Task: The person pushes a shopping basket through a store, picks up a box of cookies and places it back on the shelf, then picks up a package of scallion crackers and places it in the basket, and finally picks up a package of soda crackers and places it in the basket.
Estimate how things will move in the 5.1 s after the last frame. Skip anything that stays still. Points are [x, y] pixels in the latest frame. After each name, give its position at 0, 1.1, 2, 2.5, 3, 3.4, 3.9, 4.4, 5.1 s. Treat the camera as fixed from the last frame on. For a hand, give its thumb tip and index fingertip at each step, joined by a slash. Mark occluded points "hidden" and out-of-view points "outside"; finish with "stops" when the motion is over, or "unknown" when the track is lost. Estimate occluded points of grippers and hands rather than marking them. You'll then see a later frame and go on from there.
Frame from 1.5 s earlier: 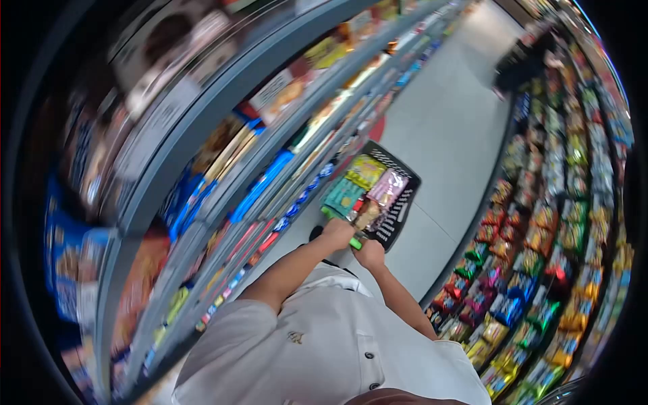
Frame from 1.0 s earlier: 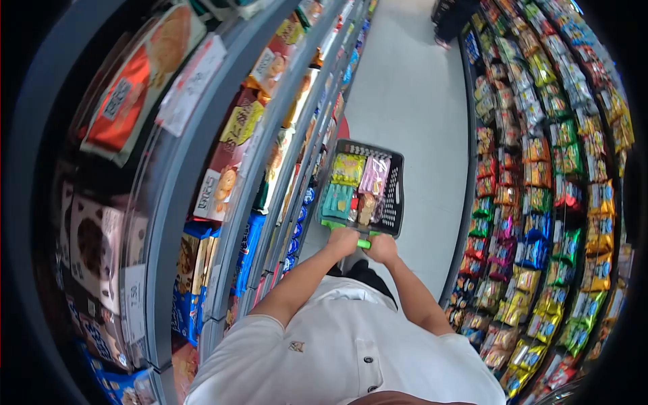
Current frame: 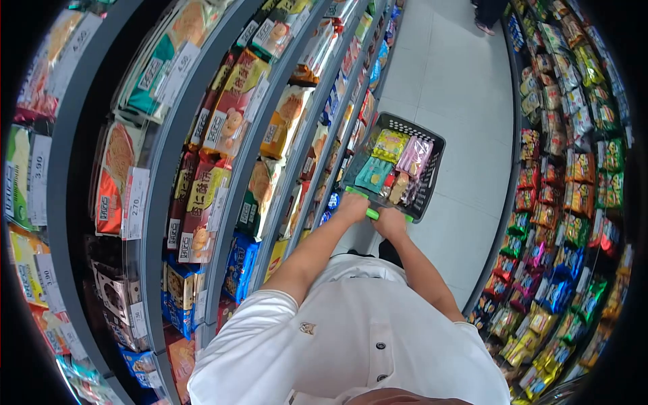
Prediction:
black shopping basket with green handle: [394, 168] [406, 115] [394, 86] [398, 77] [410, 61] [418, 48] [420, 37] [415, 25] [410, 13]
left hand: [362, 210]/[363, 208] [388, 162]/[386, 161] [392, 127]/[393, 128] [396, 116]/[402, 115] [401, 95]/[402, 96] [404, 84]/[405, 85] [410, 67]/[409, 68] [409, 52]/[410, 52] [409, 35]/[411, 36]
right hand: [373, 218]/[379, 217] [400, 164]/[406, 161] [405, 131]/[410, 131] [405, 121]/[411, 123] [411, 99]/[415, 100] [418, 82]/[421, 81] [420, 68]/[423, 69] [419, 49]/[423, 50] [418, 34]/[422, 36]

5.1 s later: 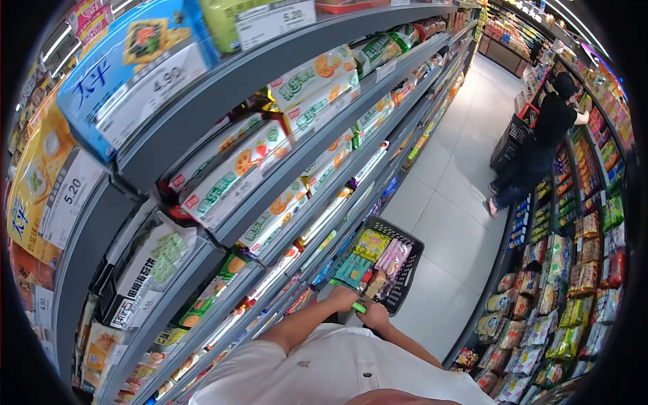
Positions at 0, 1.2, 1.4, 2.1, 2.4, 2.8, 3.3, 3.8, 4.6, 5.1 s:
black shopping basket with green handle: [376, 264] [410, 229] [412, 220] [410, 207] [418, 199] [422, 197] [421, 195] [423, 193] [432, 186] [432, 186]
green and white scallion cracker package: [378, 50] [378, 50] [378, 50] [378, 50] [378, 50] [377, 50] [382, 44] [424, 46] [431, 139] [425, 139]
left hand: [349, 305]/[353, 303] [369, 266]/[370, 265] [376, 253]/[377, 254] [394, 228]/[394, 228] [398, 223]/[398, 224] [400, 222]/[400, 222] [400, 220]/[402, 220] [411, 221]/[412, 213] [417, 147]/[410, 144] [405, 144]/[402, 142]
right hand: [357, 313]/[364, 310] [381, 271]/[386, 270] [386, 258]/[391, 258] [417, 169]/[417, 163] [423, 69]/[421, 50] [394, 54]/[374, 33] [398, 52]/[385, 29] [439, 68]/[439, 39] [462, 138]/[452, 133] [447, 137]/[438, 137]

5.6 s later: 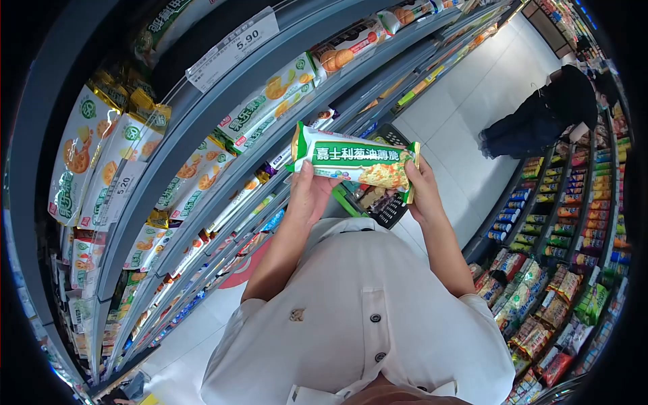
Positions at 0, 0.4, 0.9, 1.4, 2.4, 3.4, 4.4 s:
left hand: [303, 158]/[326, 143] [306, 161]/[326, 147] [307, 161]/[326, 147] [299, 161]/[325, 147] [305, 166]/[332, 149] [311, 168]/[331, 153] [315, 170]/[326, 156]
right hand: [406, 159]/[396, 149] [409, 163]/[396, 154] [397, 182]/[415, 139] [383, 205]/[406, 143] [412, 176]/[407, 153] [399, 196]/[417, 142] [393, 193]/[401, 151]

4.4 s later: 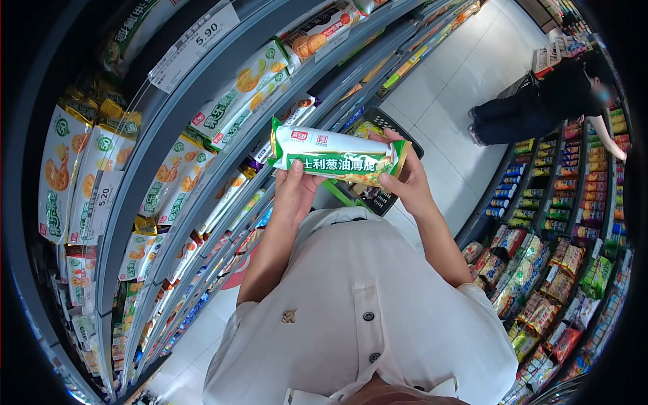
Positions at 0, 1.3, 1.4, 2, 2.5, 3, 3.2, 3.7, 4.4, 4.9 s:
green and white scallion cracker package: [337, 155] [329, 158] [328, 155] [330, 164] stops
left hand: [295, 160]/[307, 144] [302, 171]/[305, 146] [309, 175]/[303, 141] [319, 191]/[308, 133] [322, 193]/[312, 143] [317, 193]/[315, 141] [314, 192]/[313, 143] [312, 191]/[312, 146] [316, 189]/[315, 157] [321, 188]/[318, 158]
right hand: [379, 176]/[384, 132] [387, 186]/[382, 133] [414, 154]/[392, 126] [394, 153]/[390, 127] [401, 167]/[392, 129] [395, 170]/[396, 129] [393, 170]/[396, 130] [389, 172]/[395, 134] [381, 188]/[405, 128] [380, 189]/[399, 130]

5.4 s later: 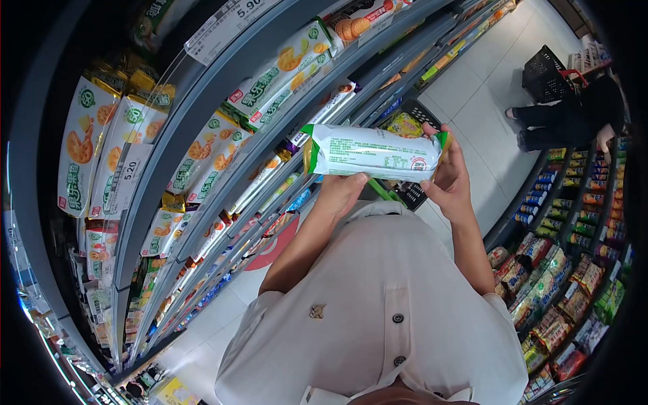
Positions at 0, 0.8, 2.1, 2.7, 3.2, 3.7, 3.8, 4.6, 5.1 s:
black shopping basket with green handle: [399, 158] [399, 158] [399, 158] [414, 147] [418, 143] [424, 138] [427, 137] [443, 121] [455, 110]
green and white scallion cracker package: [374, 153] [374, 153] [374, 172] [423, 165] [404, 154] [437, 122] stops
left hand: [363, 176]/[357, 134] [362, 174]/[358, 134] [360, 178]/[355, 163] [379, 198]/[381, 186] [385, 185]/[385, 180] [391, 176]/[389, 172] [395, 173]/[394, 171] [415, 138]/[415, 139] [432, 122]/[431, 123]
right hand: [421, 181]/[443, 124] [422, 181]/[441, 124] [408, 182]/[398, 171] [427, 169]/[430, 175] [396, 172]/[406, 173] [395, 188]/[401, 182] [399, 182]/[404, 179] [420, 147]/[424, 151] [438, 126]/[441, 126]

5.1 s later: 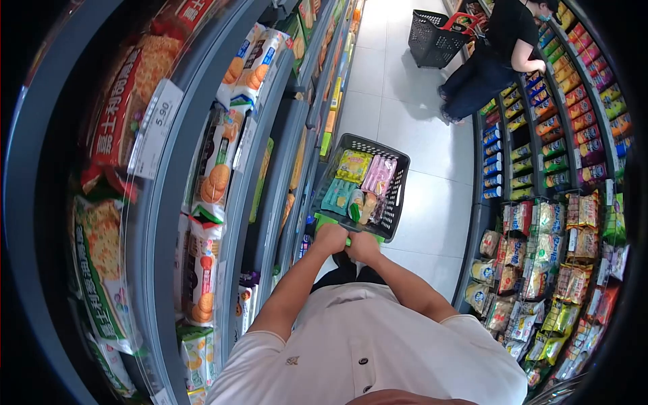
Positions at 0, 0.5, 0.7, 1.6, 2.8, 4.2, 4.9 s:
black shopping basket with green handle: [362, 186] [372, 153] [378, 141] [406, 92] [391, 35] outside outside
left hand: [340, 241]/[340, 240] [353, 215]/[351, 214] [356, 202]/[355, 201] [366, 149]/[362, 146] [389, 85]/[385, 82] [406, 25]/[401, 23] [392, 11]/[393, 16]
right hand: [346, 246]/[349, 240] [358, 218]/[360, 212] [362, 205]/[363, 200] [380, 149]/[380, 150] [397, 80]/[403, 80] [400, 42]/[402, 42] [394, 23]/[397, 25]

